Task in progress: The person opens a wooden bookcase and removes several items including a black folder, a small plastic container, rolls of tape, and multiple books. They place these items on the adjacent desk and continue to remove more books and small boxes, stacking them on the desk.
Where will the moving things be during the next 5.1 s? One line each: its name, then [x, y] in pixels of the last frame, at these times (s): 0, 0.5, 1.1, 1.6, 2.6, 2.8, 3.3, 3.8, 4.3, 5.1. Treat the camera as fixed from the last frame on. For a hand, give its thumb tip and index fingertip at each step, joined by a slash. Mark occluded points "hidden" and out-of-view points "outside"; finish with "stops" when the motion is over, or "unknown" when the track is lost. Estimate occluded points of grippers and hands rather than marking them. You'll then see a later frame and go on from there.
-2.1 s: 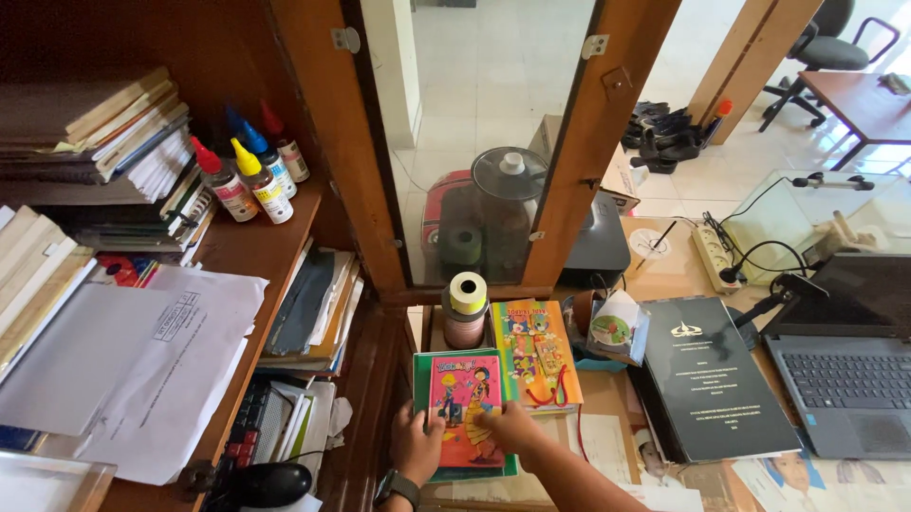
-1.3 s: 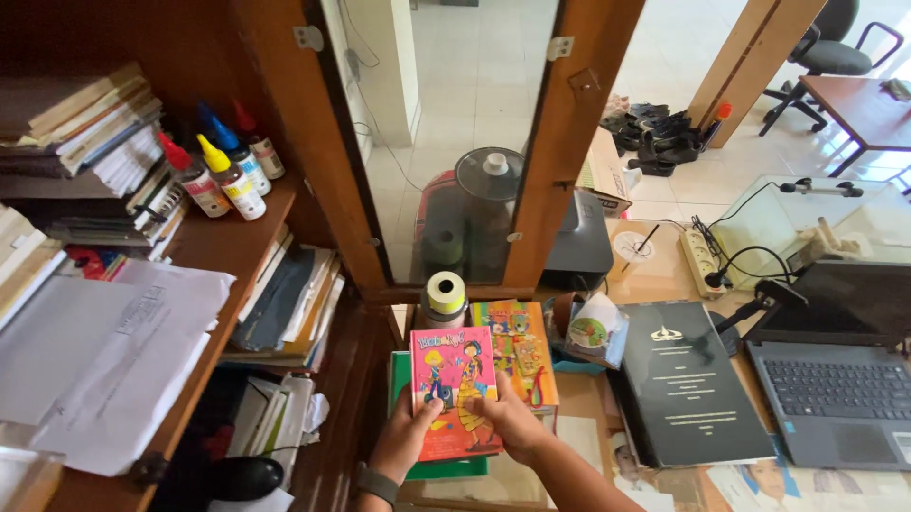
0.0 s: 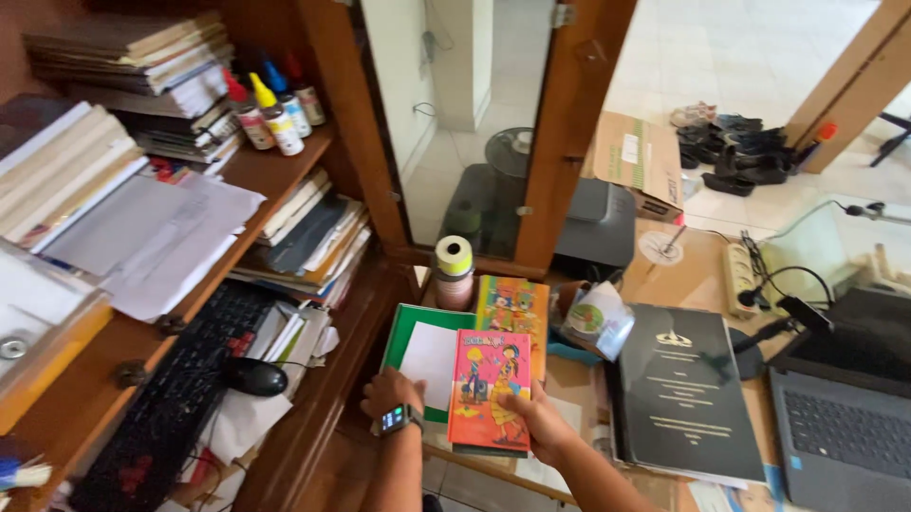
pink cartoon-cover book: [491, 390] [463, 365] [618, 390] [745, 418] [704, 413] [704, 413] hidden hidden hidden hidden
left hand: [422, 383]/[392, 375] [426, 377]/[431, 365] [557, 407]/[569, 391] [648, 438]/[627, 410] [462, 381]/[449, 353] [406, 360]/[396, 331] [176, 358]/[155, 313] outside outside unknown
right hand: [501, 399]/[504, 370] [488, 377]/[484, 357] [615, 407]/[618, 373] [732, 434]/[764, 408] [642, 351]/[663, 313] [514, 316]/[518, 280] [173, 330]/[138, 302] outside outside unknown

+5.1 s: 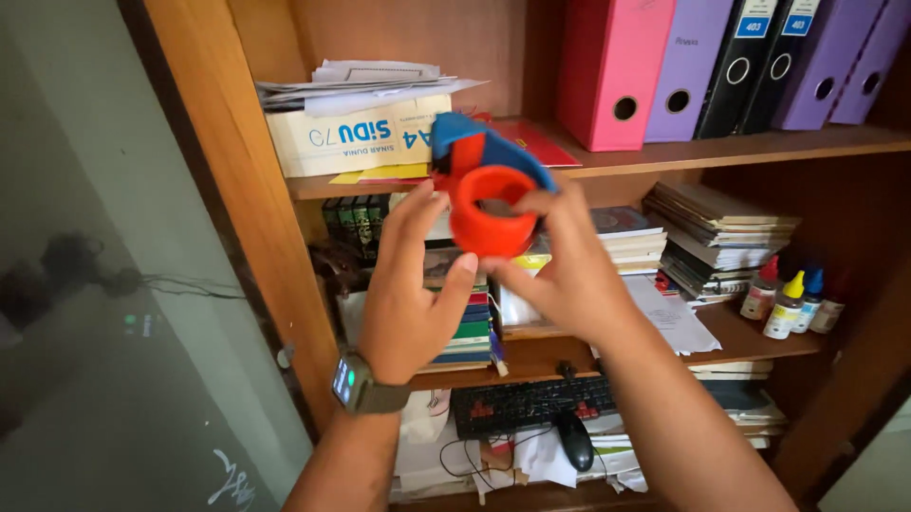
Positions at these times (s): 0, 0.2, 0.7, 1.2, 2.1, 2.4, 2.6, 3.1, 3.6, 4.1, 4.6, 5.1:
orange and blue tape dispenser: [491, 188] [530, 141] [550, 122] [582, 166] [652, 342] [701, 410] [663, 437] [657, 425] [719, 396] [633, 391] [603, 397] [609, 392]
left hand: [467, 259]/[439, 195] [485, 232]/[465, 160] [526, 181]/[527, 133] [512, 239]/[521, 197] [584, 404]/[591, 369] [644, 447]/[648, 413] [639, 469]/[637, 437] [632, 478]/[619, 428] [694, 458]/[684, 406] [626, 435]/[608, 389] [595, 423]/[581, 384] [611, 436]/[597, 394]
right hand: [487, 265]/[518, 206] [512, 208]/[554, 150] [533, 163]/[566, 117] [602, 229]/[632, 178] [648, 389]/[677, 359] [699, 461]/[728, 431] [665, 485]/[689, 458] [650, 461]/[674, 451] [705, 427]/[731, 420] [628, 412]/[644, 399] [604, 397]/[613, 377] [617, 401]/[622, 379]

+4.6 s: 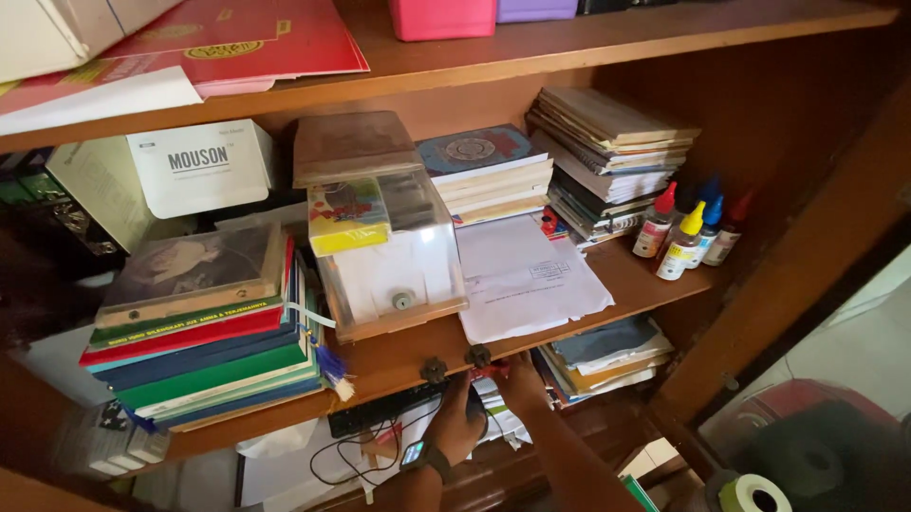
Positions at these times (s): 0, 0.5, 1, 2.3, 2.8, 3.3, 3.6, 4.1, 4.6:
stack of multicolored books: [206, 327] [206, 327] [206, 327] [194, 341] [201, 342] [200, 344] [217, 347] [224, 365] [205, 371]
left hand: [480, 416]/[464, 367] [496, 433]/[482, 381] [436, 473]/[442, 438] [104, 447]/[64, 390] outside/[96, 471] [179, 511]/[91, 467] outside/[126, 475] outside/[130, 477] outside/[127, 469]
right hand: [491, 373]/[501, 347] [504, 383]/[510, 356] [463, 460]/[459, 430] [260, 408]/[299, 326] [284, 431]/[315, 364] [289, 421]/[313, 366] [296, 423]/[323, 367] [276, 459]/[317, 395] [298, 412]/[312, 399]

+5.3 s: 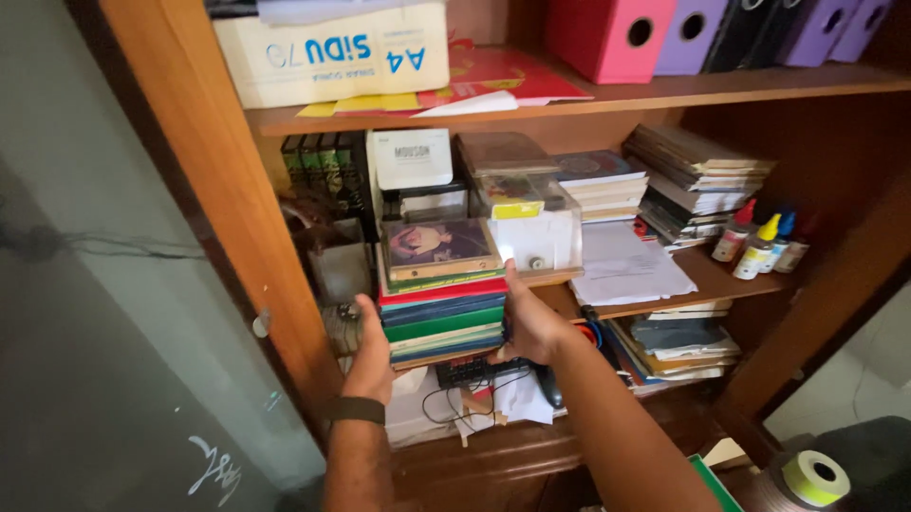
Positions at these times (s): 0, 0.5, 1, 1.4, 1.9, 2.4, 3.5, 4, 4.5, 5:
stack of multicolored books: [443, 290] [450, 306] [611, 384] outside outside outside outside stops
left hand: [368, 298]/[413, 298] [373, 322]/[411, 311] [513, 378]/[558, 367] [701, 494]/[748, 502] outside outside outside outside [661, 466]/[665, 447] [661, 337]/[657, 304]
right hand: [511, 258]/[475, 287] [520, 280]/[473, 307] [706, 386]/[626, 387] outside outside outside outside outside [714, 478]/[706, 462] [683, 339]/[675, 330]

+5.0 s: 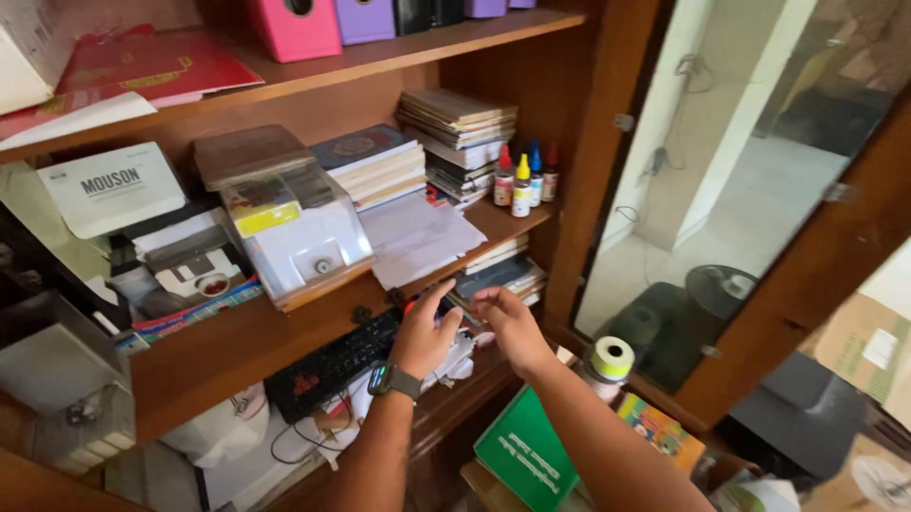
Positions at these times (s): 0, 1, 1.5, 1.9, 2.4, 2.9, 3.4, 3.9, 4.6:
yellow box with illustrated booklet: [256, 181] [263, 176] [254, 178] [258, 164] [412, 185] [867, 393] outside outside outside
left hand: [458, 312]/[451, 281] [262, 219]/[246, 170] [248, 200]/[223, 166] [251, 188]/[225, 158] [388, 222]/[378, 181] [714, 361]/[746, 322] outside outside outside
right hand: [482, 305]/[476, 298] [324, 178]/[311, 148] [286, 135]/[281, 119] [299, 132]/[289, 108] [457, 196]/[446, 142] [908, 455]/outside outside outside outside

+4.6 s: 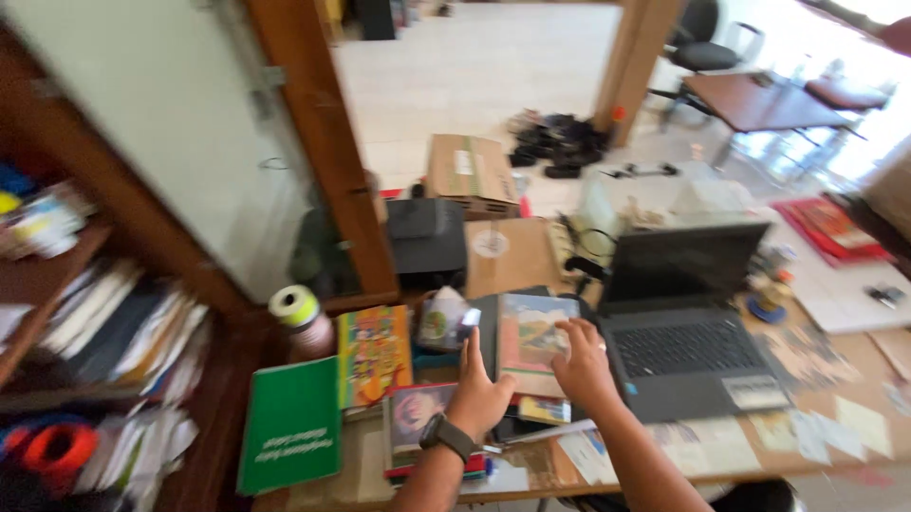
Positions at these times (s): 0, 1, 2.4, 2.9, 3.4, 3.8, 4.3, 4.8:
yellow box with illustrated booklet: [537, 353] hidden hidden hidden hidden [535, 379] stops
flat orange box: outside outside outside outside outside [299, 299] [512, 308] [512, 293]
small black card with yellow lettering: outside outside outside outside outside [315, 311] [524, 318] [537, 325]
left hand: [510, 375]/[471, 328] outside outside outside outside [287, 318]/[264, 285] [496, 337]/[481, 311] [488, 320]/[485, 304]
right hand: [558, 355]/[558, 323] outside outside outside outside [347, 288]/[342, 256] [535, 306]/[542, 277] [547, 312]/[556, 290]

